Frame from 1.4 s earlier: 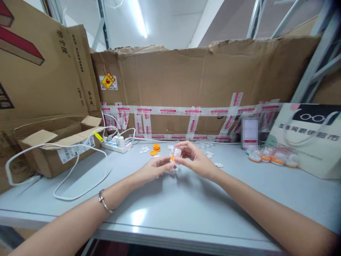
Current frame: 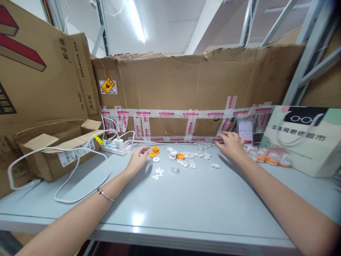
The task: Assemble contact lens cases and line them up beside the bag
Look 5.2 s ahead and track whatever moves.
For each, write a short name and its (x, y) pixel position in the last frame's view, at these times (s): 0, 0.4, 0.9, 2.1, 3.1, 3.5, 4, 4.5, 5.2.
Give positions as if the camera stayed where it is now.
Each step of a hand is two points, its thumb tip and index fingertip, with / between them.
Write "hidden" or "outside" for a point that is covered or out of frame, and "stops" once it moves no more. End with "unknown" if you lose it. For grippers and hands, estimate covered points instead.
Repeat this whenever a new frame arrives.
orange round case base: (153, 154) (152, 157) (151, 157) (176, 169) (175, 180) (179, 172) (174, 172) (173, 178) (174, 180)
left hand: (149, 151)/(151, 149) (151, 159)/(152, 159) (145, 157)/(148, 155) (170, 171)/(174, 173) (171, 173)/(177, 173) (171, 180)/(172, 182) (170, 175)/(174, 178) (156, 152)/(158, 153) (136, 162)/(138, 162)
right hand: (217, 141)/(217, 137) (206, 144)/(205, 141) (204, 146)/(202, 143) (202, 147)/(200, 145) (181, 187)/(178, 184) (186, 172)/(183, 175) (180, 174)/(179, 176) (177, 180)/(176, 182) (178, 178)/(176, 179)

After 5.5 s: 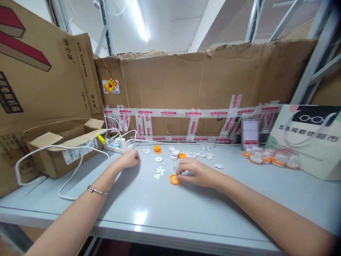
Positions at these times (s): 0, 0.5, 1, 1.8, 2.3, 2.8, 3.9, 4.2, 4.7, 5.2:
left hand: (137, 162)/(138, 163) (151, 160)/(151, 162) (169, 173)/(170, 175) (170, 174)/(172, 177) (171, 177)/(173, 179) (173, 179)/(173, 179) (170, 176)/(169, 177) (170, 176)/(169, 179) (170, 177)/(171, 182) (169, 179)/(171, 184)
right hand: (179, 177)/(177, 179) (178, 179)/(177, 179) (174, 185)/(173, 179) (172, 184)/(172, 179) (172, 184)/(173, 179) (172, 185)/(174, 179) (171, 181)/(172, 183) stops

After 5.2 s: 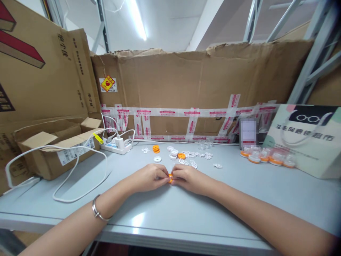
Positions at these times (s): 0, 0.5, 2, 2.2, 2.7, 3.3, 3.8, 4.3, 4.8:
small white gear: hidden hidden hidden (160, 170) (161, 169) (169, 176) stops
left hand: (169, 180)/(171, 185) (170, 178)/(173, 183) (157, 163)/(159, 165) (159, 171)/(161, 170) (162, 170)/(163, 171) (167, 179)/(170, 182) (165, 174)/(168, 177) (158, 172)/(162, 173) (161, 173)/(161, 173)

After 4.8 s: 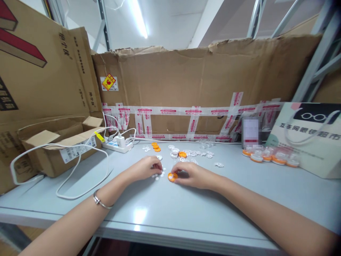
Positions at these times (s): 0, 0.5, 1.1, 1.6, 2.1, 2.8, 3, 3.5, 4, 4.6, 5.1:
small white gear: (161, 171) (161, 168) (171, 166) (173, 174) (174, 175) hidden hidden hidden hidden (173, 178) (173, 177)
left hand: (161, 171)/(162, 172) (159, 168)/(161, 171) (170, 167)/(170, 168) (174, 182)/(171, 175) (174, 181)/(172, 175) (174, 176)/(173, 176) (171, 174)/(172, 174) (170, 176)/(172, 175) (170, 176)/(172, 175) (172, 170)/(172, 175) (174, 183)/(173, 176)
right hand: (177, 181)/(172, 177) (175, 182)/(171, 174) (174, 167)/(170, 167) (177, 175)/(177, 178) (178, 175)/(178, 181) (181, 179)/(177, 182) (181, 179)/(176, 182) (180, 180)/(175, 183) (178, 179)/(175, 182) (188, 150)/(192, 156) (185, 155)/(182, 154)

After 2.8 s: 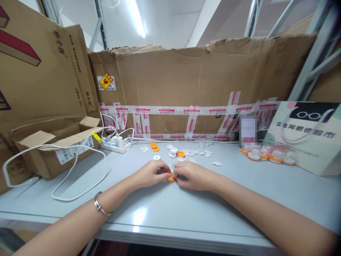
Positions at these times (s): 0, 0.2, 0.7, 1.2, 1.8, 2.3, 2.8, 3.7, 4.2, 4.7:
white and clear case cup: (173, 152) (173, 152) (173, 152) (173, 152) (173, 152) (173, 152) (173, 152) (173, 154) (175, 156) (174, 170)
left hand: (172, 176)/(171, 176) (169, 174)/(170, 174) (168, 176)/(170, 175) (168, 176)/(170, 175) (169, 170)/(170, 175) (172, 183)/(171, 175) (176, 185)/(174, 178) stops
right hand: (179, 179)/(175, 182) (179, 179)/(174, 182) (178, 180)/(173, 183) (176, 179)/(173, 182) (186, 149)/(190, 155) (183, 154)/(180, 154) (181, 157)/(174, 154) (175, 155)/(177, 155) (178, 157)/(177, 154) (175, 169)/(172, 171)

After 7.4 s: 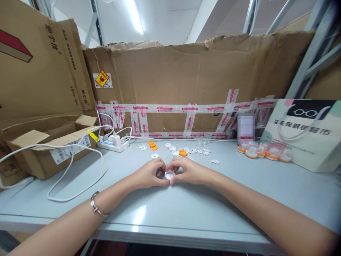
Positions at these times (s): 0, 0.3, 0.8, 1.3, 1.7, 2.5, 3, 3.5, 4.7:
white lens basket holder: hidden hidden hidden hidden hidden (201, 152) (198, 151) (172, 165) (168, 160)
left hand: (171, 183)/(166, 176) (171, 182)/(167, 175) (158, 154)/(157, 156) (142, 144)/(144, 146) (143, 147)/(145, 146) (149, 151)/(151, 150) (149, 151)/(152, 151) (169, 169)/(177, 161) (165, 162)/(168, 159)
right hand: (170, 184)/(167, 174) (170, 185)/(166, 173) (175, 151)/(175, 158) (184, 145)/(186, 156) (184, 146)/(186, 157) (207, 150)/(206, 150) (197, 150)/(197, 152) (171, 161)/(175, 157) (191, 161)/(192, 158)

